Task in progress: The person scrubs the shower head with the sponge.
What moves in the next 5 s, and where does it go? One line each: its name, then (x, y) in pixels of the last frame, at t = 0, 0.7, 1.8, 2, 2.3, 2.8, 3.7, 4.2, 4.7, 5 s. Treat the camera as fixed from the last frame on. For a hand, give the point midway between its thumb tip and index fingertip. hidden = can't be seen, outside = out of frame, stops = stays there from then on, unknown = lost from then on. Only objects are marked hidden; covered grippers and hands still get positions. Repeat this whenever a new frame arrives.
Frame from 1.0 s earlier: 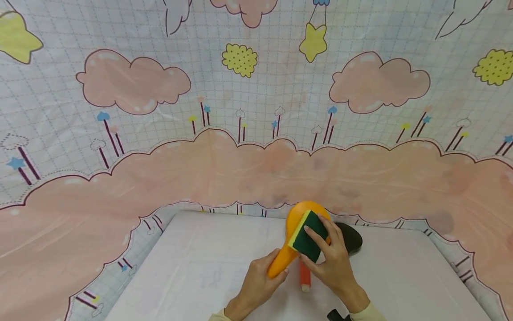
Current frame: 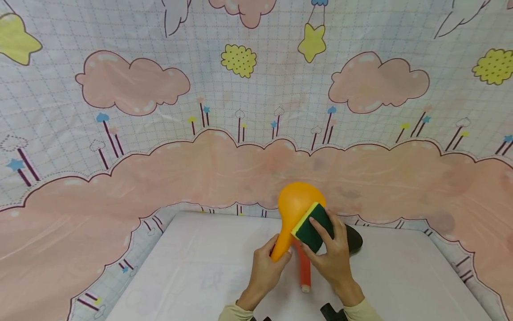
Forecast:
orange shower head: (293, 216) (293, 218) (295, 223) (294, 225) (293, 228) (292, 228) (292, 234) (295, 241) (297, 238) (295, 233)
green and yellow sponge: (313, 227) (317, 224) (320, 228) (323, 228) (327, 227) (320, 232) (332, 235) (342, 232) (341, 232) (337, 232)
left hand: (284, 241) (286, 243) (284, 247) (282, 250) (279, 252) (278, 252) (274, 260) (274, 267) (277, 265) (275, 254)
right hand: (301, 232) (305, 229) (307, 234) (310, 234) (316, 232) (310, 238) (322, 238) (337, 231) (335, 232) (329, 233)

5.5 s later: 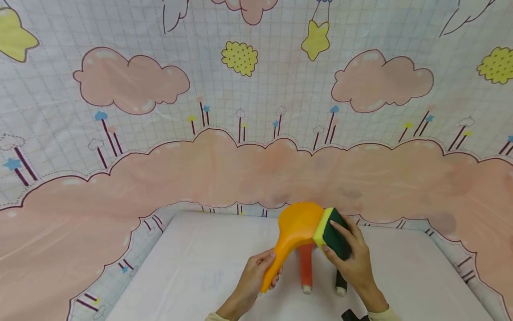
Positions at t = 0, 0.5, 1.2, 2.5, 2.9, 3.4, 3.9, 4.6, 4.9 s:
orange shower head: (293, 232) (293, 229) (294, 229) (296, 223) (295, 221) (293, 219) stops
green and yellow sponge: (333, 233) (328, 234) (327, 234) (319, 238) (312, 242) (304, 251) (300, 259) (300, 253) (300, 252)
left hand: (275, 253) (277, 250) (278, 249) (285, 248) (283, 246) (281, 242) stops
right hand: (322, 235) (316, 238) (316, 239) (307, 244) (300, 249) (292, 258) (288, 267) (287, 263) (287, 262)

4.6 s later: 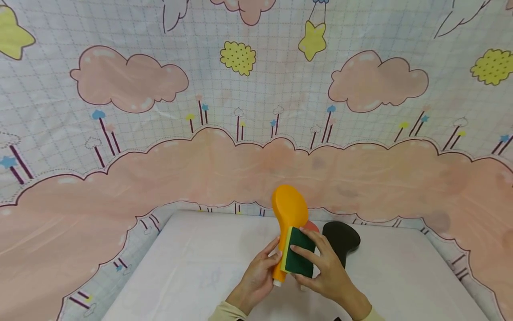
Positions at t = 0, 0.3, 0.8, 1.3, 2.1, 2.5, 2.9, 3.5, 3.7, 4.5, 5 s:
green and yellow sponge: (298, 251) (298, 251) (293, 260) (298, 251) (292, 262) (294, 258) (292, 253) (291, 257) (291, 257) (296, 255) (299, 251)
right hand: (285, 261) (285, 261) (279, 270) (285, 261) (281, 271) (281, 267) (280, 263) (278, 267) (278, 266) (282, 264) (285, 260)

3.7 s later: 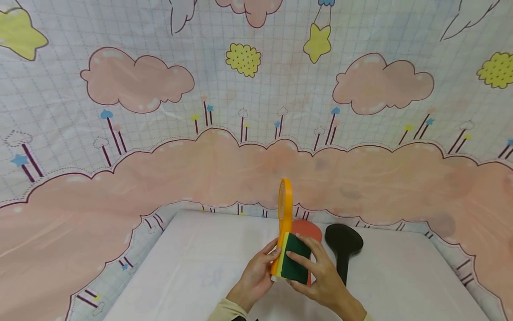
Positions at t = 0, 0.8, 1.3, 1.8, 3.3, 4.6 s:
green and yellow sponge: (293, 258) (298, 256) (302, 252) (299, 254) (296, 263) (300, 257)

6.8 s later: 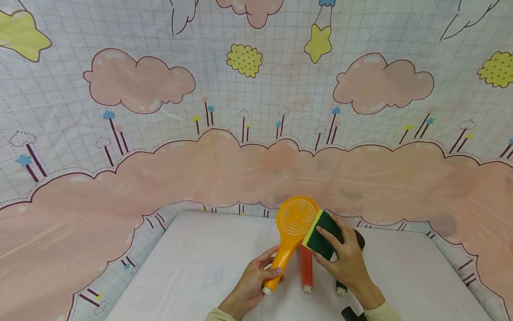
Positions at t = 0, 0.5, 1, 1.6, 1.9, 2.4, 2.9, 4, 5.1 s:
green and yellow sponge: (323, 235) (319, 237) (324, 233) (313, 240) (317, 237) (320, 233) (314, 239) (318, 234) (314, 237)
right hand: (309, 241) (308, 243) (309, 238) (299, 247) (301, 244) (305, 239) (300, 245) (305, 241) (300, 243)

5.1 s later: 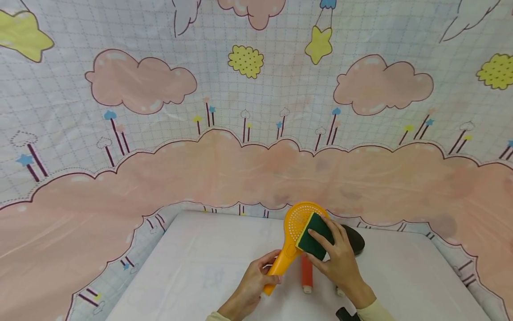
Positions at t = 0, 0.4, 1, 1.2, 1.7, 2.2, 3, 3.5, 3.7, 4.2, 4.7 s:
orange shower head: (294, 237) (296, 238) (295, 239) (296, 240) (297, 242) (296, 247) (300, 248) (297, 253) (295, 253) (293, 228) (293, 229)
green and yellow sponge: (315, 236) (319, 230) (313, 232) (314, 232) (317, 228) (309, 231) (313, 223) (305, 228) (304, 230) (302, 239) (307, 235)
left hand: (277, 264) (277, 267) (280, 265) (281, 266) (281, 269) (282, 269) (284, 272) (283, 271) (283, 269) (278, 260) (278, 259)
right hand: (301, 243) (306, 235) (299, 238) (301, 238) (304, 234) (296, 238) (300, 229) (292, 234) (291, 238) (287, 246) (293, 244)

